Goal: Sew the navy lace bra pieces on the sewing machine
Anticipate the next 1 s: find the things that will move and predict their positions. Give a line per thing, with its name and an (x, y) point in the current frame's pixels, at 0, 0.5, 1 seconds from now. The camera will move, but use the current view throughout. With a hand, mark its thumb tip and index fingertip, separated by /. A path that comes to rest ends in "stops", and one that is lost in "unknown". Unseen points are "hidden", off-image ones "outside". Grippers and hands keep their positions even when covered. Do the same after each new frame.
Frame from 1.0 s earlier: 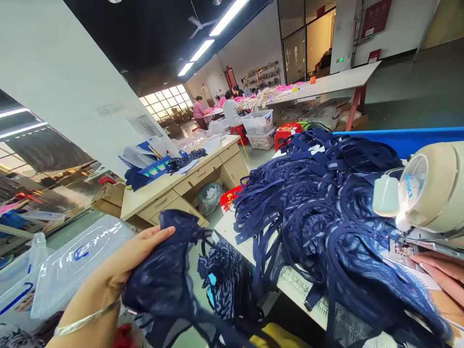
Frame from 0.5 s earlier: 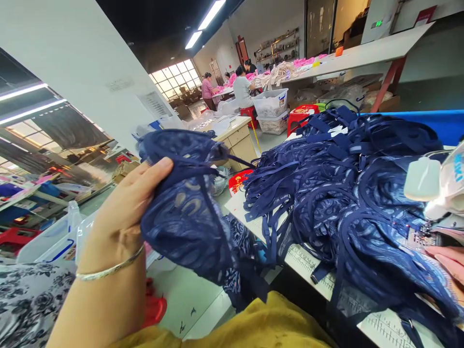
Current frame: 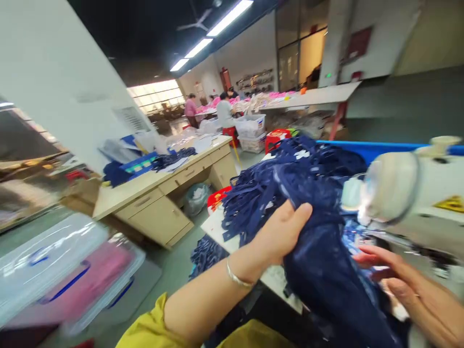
navy lace bra piece: (323, 253) (352, 264) (352, 262)
left hand: (315, 205)/(317, 194) (358, 217)/(363, 203) (356, 204)/(361, 195)
right hand: (386, 285)/(364, 248) (373, 269)/(350, 239) (381, 268)/(361, 238)

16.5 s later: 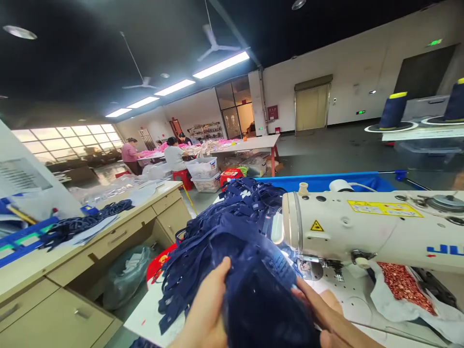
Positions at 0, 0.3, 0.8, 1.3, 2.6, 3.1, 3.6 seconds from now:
navy lace bra piece: (261, 295) (274, 287) (268, 272) (279, 278) (304, 302) (309, 304) (302, 302)
left hand: (241, 261)/(255, 263) (248, 247)/(238, 234) (244, 211)/(244, 213) (265, 227)/(264, 219) (294, 253)/(300, 247) (295, 266)/(303, 268) (269, 267)/(285, 256)
right hand: (314, 336)/(292, 278) (300, 326)/(280, 295) (302, 322)/(282, 293) (303, 303)/(287, 279) (316, 286)/(298, 269) unknown

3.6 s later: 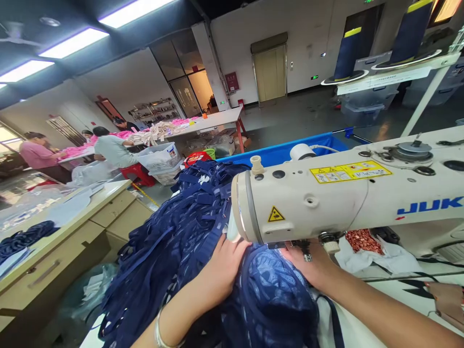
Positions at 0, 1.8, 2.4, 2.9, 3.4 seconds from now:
left hand: (236, 263)/(252, 245) (261, 254)/(271, 255) (262, 252)/(275, 257) (261, 252)/(270, 259) (258, 254)/(270, 253)

